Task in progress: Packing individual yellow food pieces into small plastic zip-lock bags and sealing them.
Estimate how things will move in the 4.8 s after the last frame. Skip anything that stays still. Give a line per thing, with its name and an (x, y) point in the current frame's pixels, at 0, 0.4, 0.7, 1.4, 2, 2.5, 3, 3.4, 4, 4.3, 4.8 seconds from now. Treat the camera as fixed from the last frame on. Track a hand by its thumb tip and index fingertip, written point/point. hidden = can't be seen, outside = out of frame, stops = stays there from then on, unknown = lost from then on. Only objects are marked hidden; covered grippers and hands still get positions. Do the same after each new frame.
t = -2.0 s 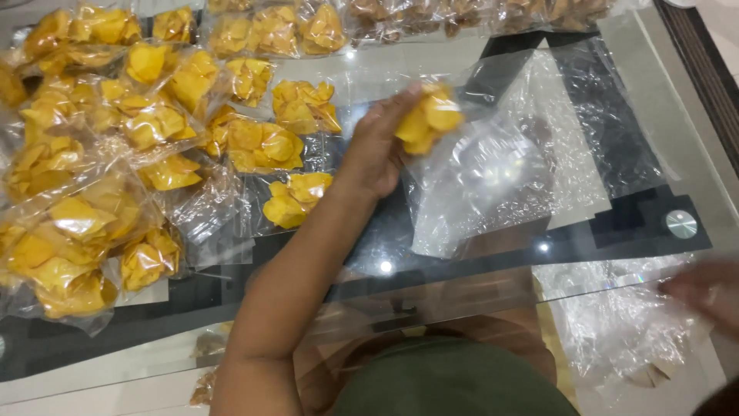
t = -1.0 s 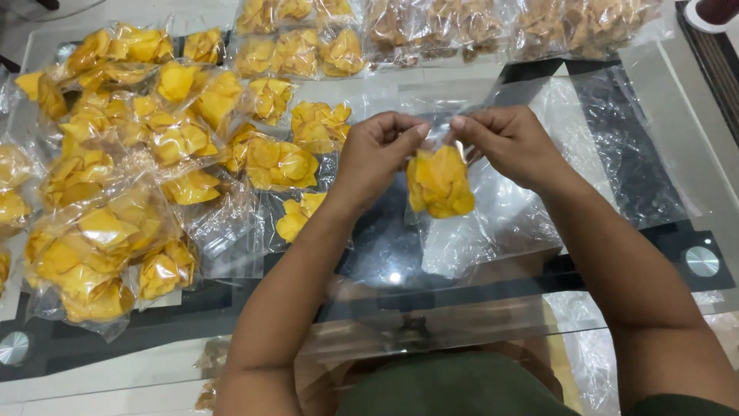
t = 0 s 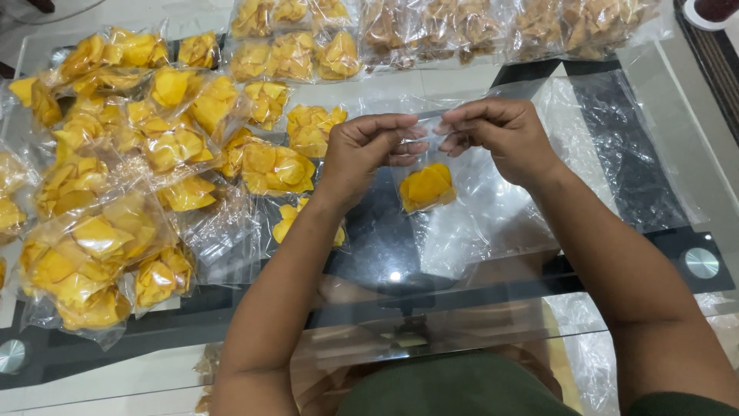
small clear bag of yellow chips: (426, 180) (425, 180) (424, 180) (428, 178) (426, 175) (426, 175) (430, 171) (429, 166) (422, 169) (421, 169) (421, 163)
left hand: (406, 132)/(417, 118) (400, 129)/(416, 126) (419, 139)/(415, 128) (424, 144)/(419, 113) (418, 141)/(424, 120) (412, 140)/(422, 119) (408, 142)/(421, 117) (418, 133)/(423, 122) (418, 137)/(416, 124) stops
right hand: (457, 122)/(445, 114) (461, 121)/(450, 121) (462, 123)/(449, 124) (447, 135)/(440, 121) (445, 132)/(441, 116) (446, 138)/(442, 114) (456, 126)/(449, 113) (457, 128)/(449, 118) (470, 107)/(443, 98) (445, 135)/(439, 114) (442, 135)/(440, 113)

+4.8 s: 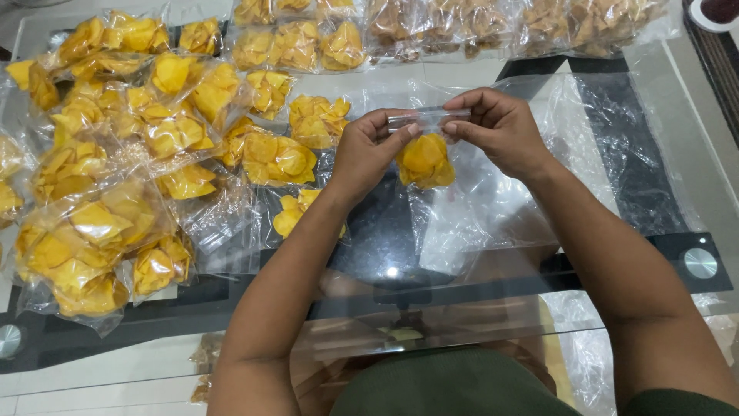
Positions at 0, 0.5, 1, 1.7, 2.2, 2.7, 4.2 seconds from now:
small clear bag of yellow chips: (425, 156) (427, 158) (424, 145) (417, 146) (406, 109) (419, 113) (598, 87)
large clear plastic bag: (554, 161) (554, 161) (554, 161) (554, 161) (554, 161) (554, 161) (482, 155)
left hand: (418, 129)/(417, 114) (415, 128)/(415, 109) (423, 138)/(420, 118) (410, 116)/(412, 114) (408, 120)/(398, 102) (458, 156)/(448, 133) (392, 72)/(382, 61)
right hand: (447, 129)/(445, 106) (448, 128)/(443, 106) (453, 115)/(451, 99) (454, 124)/(441, 121) (453, 113)/(447, 103) (454, 115)/(448, 118) (625, 93)/(631, 98)

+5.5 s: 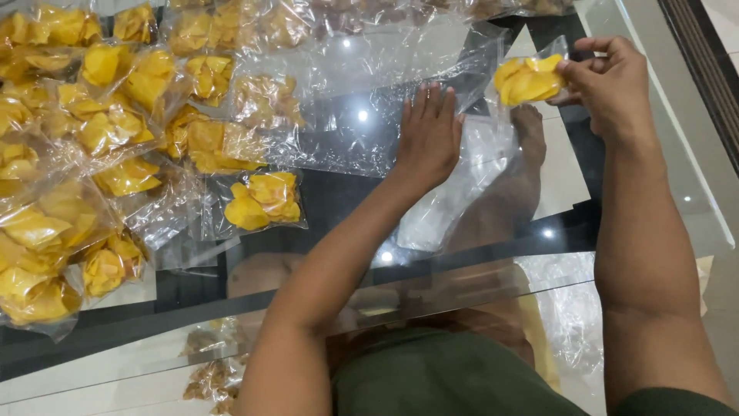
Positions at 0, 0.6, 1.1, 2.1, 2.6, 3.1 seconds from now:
small clear bag of yellow chips: (529, 80) (421, 161) (412, 145) (368, 154) (362, 178) (357, 167)
large clear plastic bag: (364, 102) (412, 116) (480, 133) (512, 164) (518, 152) (484, 100)
left hand: (461, 117)/(451, 91) (494, 170)/(506, 126) (561, 226)/(595, 192) (385, 186)/(389, 155) (397, 203)/(389, 154) (395, 179)/(369, 126)
right hand: (558, 64)/(575, 47) (467, 157)/(449, 123) (459, 172)/(450, 163) (403, 166)/(404, 141) (405, 159)/(402, 139) (550, 95)/(543, 69)

